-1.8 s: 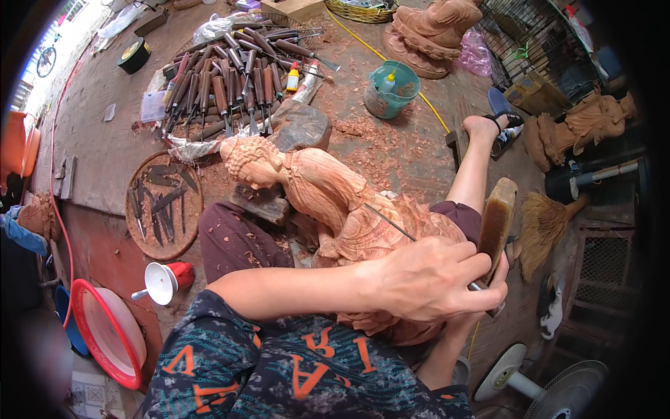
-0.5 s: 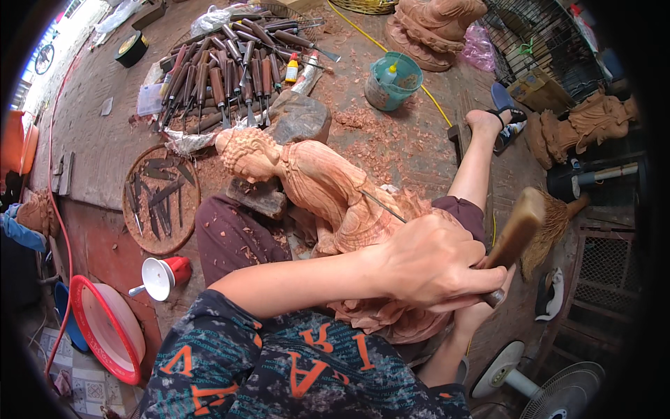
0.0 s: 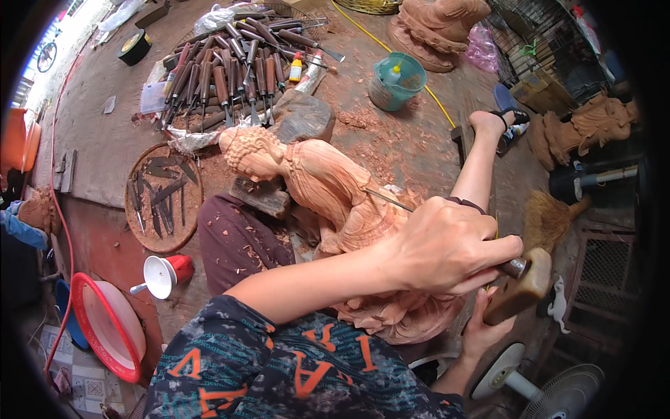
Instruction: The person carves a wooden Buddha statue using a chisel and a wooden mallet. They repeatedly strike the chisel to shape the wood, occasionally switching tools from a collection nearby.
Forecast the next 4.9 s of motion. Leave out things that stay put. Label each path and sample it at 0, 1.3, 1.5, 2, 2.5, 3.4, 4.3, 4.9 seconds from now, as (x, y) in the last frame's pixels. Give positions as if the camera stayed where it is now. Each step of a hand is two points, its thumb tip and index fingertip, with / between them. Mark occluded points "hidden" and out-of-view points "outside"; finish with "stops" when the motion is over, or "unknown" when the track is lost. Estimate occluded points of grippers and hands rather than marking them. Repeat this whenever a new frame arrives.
thin carving gouge with dark wooden handle: (440, 225) (452, 205) (451, 201) (450, 193) (452, 192) (450, 197) (443, 255) (364, 285)
flat wooden mallet with holes: (513, 295) (536, 270) (539, 274) (541, 272) (542, 268) (547, 269) (532, 316) (455, 352)
left hand: (482, 271)/(509, 248) (521, 228)/(530, 197) (517, 220)/(527, 191) (512, 211)/(524, 172) (517, 206)/(525, 168) (508, 218)/(520, 183) (471, 289)/(465, 265) (401, 320)/(385, 298)
right hand: (485, 293)/(507, 282) (501, 273)/(526, 255) (502, 274)/(535, 247) (506, 272)/(537, 244) (506, 268)/(538, 239) (511, 270)/(535, 252) (505, 295)/(536, 279) (499, 312)/(499, 319)

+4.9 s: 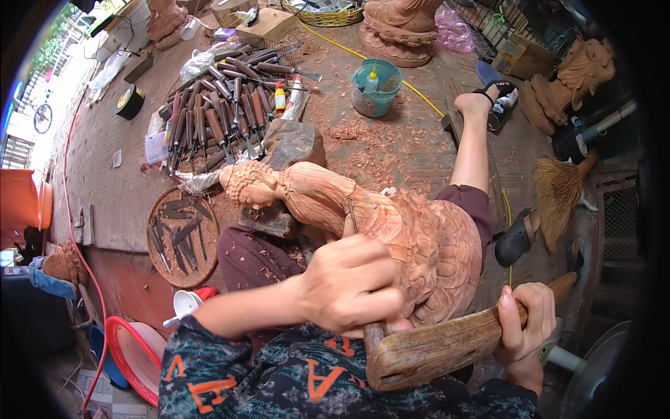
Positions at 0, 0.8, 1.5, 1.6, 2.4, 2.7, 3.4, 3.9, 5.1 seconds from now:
thin carving gouge with dark wooden handle: (363, 285) (334, 276) (321, 279) (320, 280) (314, 280) (321, 275) (432, 281) (426, 235) (423, 233)
flat wooden mallet with holes: (466, 338) (446, 371) (427, 375) (431, 361) (423, 361) (421, 385) (530, 287) (540, 283) (539, 325)
left hand: (404, 313)/(384, 294) (346, 296)/(353, 283) (323, 301)/(321, 294) (322, 301)/(320, 294) (307, 303)/(306, 294) (313, 299)/(328, 287) (458, 336)/(486, 317) (475, 275)/(497, 259) (471, 269)/(488, 247)
right hand: (509, 291)/(502, 297) (450, 343)/(402, 392) (396, 371)/(347, 385) (397, 366)/(346, 380) (416, 350)/(362, 361) (440, 353)/(385, 380) (475, 310)/(506, 290) (490, 301)/(531, 264) (498, 313)/(537, 289)

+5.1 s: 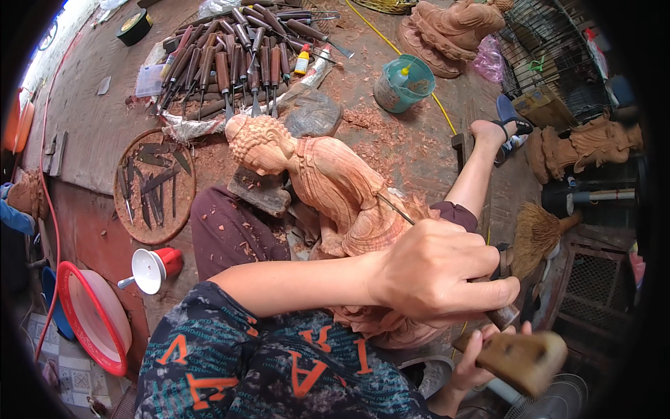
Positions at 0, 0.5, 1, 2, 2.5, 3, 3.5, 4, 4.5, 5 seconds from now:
thin carving gouge with dark wooden handle: (445, 255) (446, 247) (452, 236) (450, 241) (443, 244) (448, 238) (451, 222) (457, 226) (458, 230) (359, 159)
flat wooden mallet with holes: (508, 356) (505, 333) (513, 323) (526, 321) (516, 322) (511, 298) (499, 288) (504, 290) (501, 295) (498, 291)
left hand: (482, 300)/(504, 285) (483, 291)/(509, 277) (508, 290)/(531, 256) (487, 296)/(521, 264) (480, 296)/(506, 277) (500, 295)/(523, 260) (512, 265)/(517, 233) (517, 252)/(522, 228) (507, 275)/(525, 242) (385, 186)/(397, 106)
right hand: (473, 338)/(512, 324) (473, 325)/(491, 322) (477, 321)/(513, 300) (489, 319)/(527, 300) (482, 315)/(520, 298) (465, 307)/(501, 288) (455, 297)/(491, 285) (456, 296)/(492, 286) (457, 295)/(498, 285) (449, 300)/(485, 289)

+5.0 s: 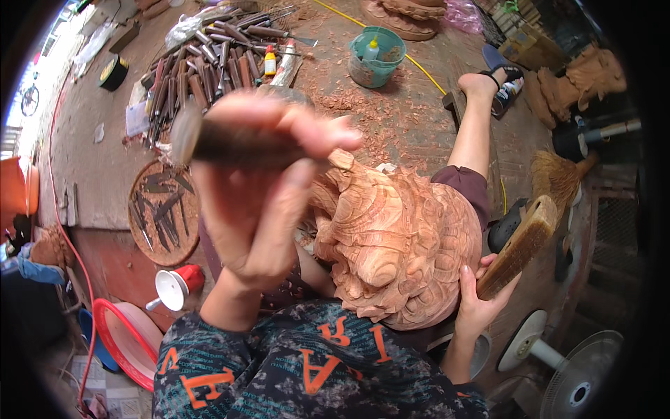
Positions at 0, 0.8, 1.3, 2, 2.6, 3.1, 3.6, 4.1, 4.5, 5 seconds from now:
thin carving gouge with dark wooden handle: (256, 149) (281, 244) (283, 233) (239, 179) (450, 167) (444, 146) (434, 181) (442, 176) (419, 138) (274, 239)
left hand: (304, 166)/(271, 85) (316, 264)/(259, 235) (316, 246)/(266, 223) (261, 180)/(222, 155) (485, 173)/(497, 133) (494, 143)/(487, 112) (493, 186)/(481, 171) (500, 192)/(502, 160) (460, 126)/(451, 107) (293, 301)/(283, 202)

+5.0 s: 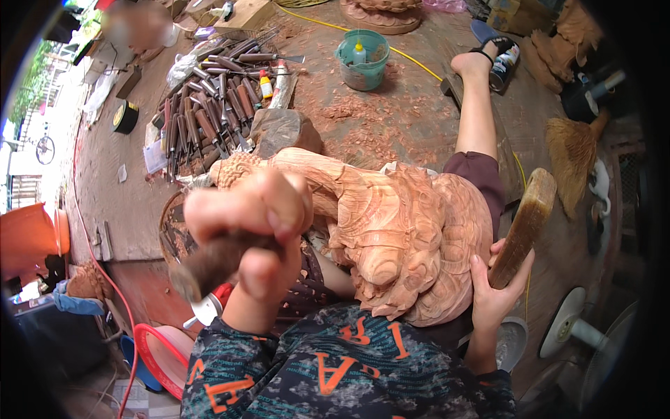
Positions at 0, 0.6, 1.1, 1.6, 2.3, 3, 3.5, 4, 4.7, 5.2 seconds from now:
thin carving gouge with dark wooden handle: (243, 246) (290, 257) (289, 171) (255, 165) (237, 224) (315, 110) (247, 103) (182, 141) hidden hidden
flat wooden mallet with holes: (521, 230) (510, 230) (510, 235) (512, 234) (520, 236) (521, 236) (526, 237) (502, 255) (502, 202) (502, 202)
left hand: (255, 292)/(254, 217) (292, 339)/(305, 245) (288, 163)/(325, 164) (191, 171)/(281, 140) (199, 283)/(238, 187) (327, 99)/(353, 124) (216, 72)/(258, 61) (182, 135)/(176, 114) (185, 142)/(189, 135) (228, 108)/(225, 112)
right hand: (474, 259)/(514, 234) (467, 262)/(509, 233) (468, 265)/(509, 239) (470, 262)/(511, 238) (482, 259)/(511, 243) (482, 259)/(508, 245) (478, 262)/(517, 238) (500, 253)/(498, 234) (495, 253)/(484, 242) unknown

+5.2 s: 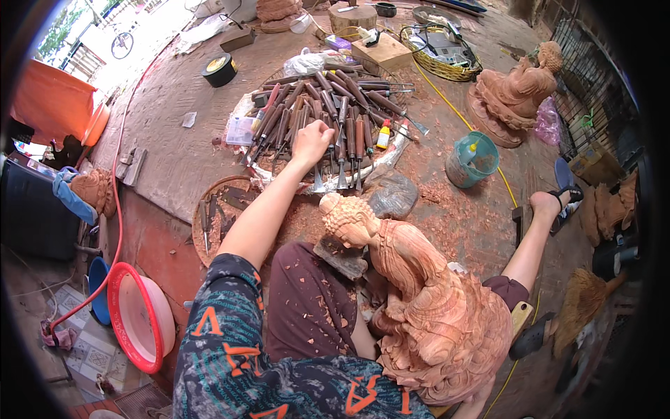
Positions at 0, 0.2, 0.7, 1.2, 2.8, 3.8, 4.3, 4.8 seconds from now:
flat wooden mallet with holes: (511, 323) (511, 323) (489, 350) (547, 325) (572, 252) (592, 302) (583, 269) (555, 287)
wide chisel with brown wooden handle: (317, 155) (315, 152) (382, 115) (518, 230) (537, 246) (516, 250) (509, 261) (450, 305)
left hand: (332, 132)/(326, 132) (341, 133)/(335, 134) (372, 63)/(401, 64) (533, 199)/(544, 183) (569, 228)/(551, 227) (547, 238)/(524, 240) (534, 258)/(521, 261) (484, 296)/(470, 291)

